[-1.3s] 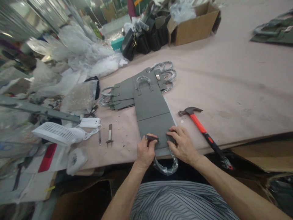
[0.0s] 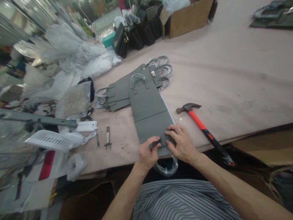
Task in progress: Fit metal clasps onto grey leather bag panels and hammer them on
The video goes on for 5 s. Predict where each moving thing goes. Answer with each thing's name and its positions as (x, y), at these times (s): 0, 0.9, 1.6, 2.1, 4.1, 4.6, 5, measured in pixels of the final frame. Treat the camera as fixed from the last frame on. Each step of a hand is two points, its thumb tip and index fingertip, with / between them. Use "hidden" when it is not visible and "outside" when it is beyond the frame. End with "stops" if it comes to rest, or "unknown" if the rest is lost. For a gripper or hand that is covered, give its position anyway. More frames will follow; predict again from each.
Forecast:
flat metal chisel: (155, 144) (154, 142) (157, 141) (154, 140) hidden hidden (159, 134)

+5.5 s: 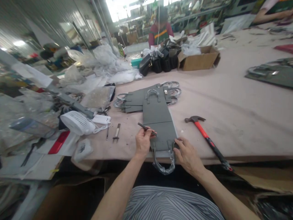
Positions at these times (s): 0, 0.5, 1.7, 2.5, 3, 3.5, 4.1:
claw hammer with orange and black handle: (204, 135) (204, 135) (204, 135) (204, 135) (204, 135) (204, 134) (191, 144)
flat metal chisel: (145, 128) (126, 134) (126, 138) stops
thin metal punch: (108, 133) (108, 133) hidden (159, 136) (160, 137) (161, 138) (162, 141)
left hand: (151, 128)/(151, 129) (127, 137)/(126, 136) (109, 132)/(108, 133) (160, 135)/(161, 137) (161, 137)/(163, 138) (162, 140)/(165, 141) (162, 141)/(166, 142)
right hand: (176, 147)/(173, 140) (184, 148)/(182, 146) (184, 146)/(184, 147) (185, 148)/(183, 149) (186, 148)/(183, 148) (204, 142)/(207, 143) (195, 150)/(203, 158)

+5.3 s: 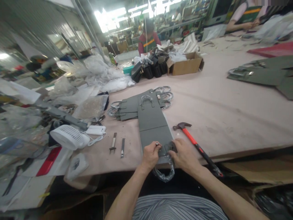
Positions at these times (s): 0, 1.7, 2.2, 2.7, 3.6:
grey leather bag panel with handles: (153, 126) (131, 189) outside outside outside
left hand: (159, 146)/(161, 147) outside/(107, 216) outside outside outside

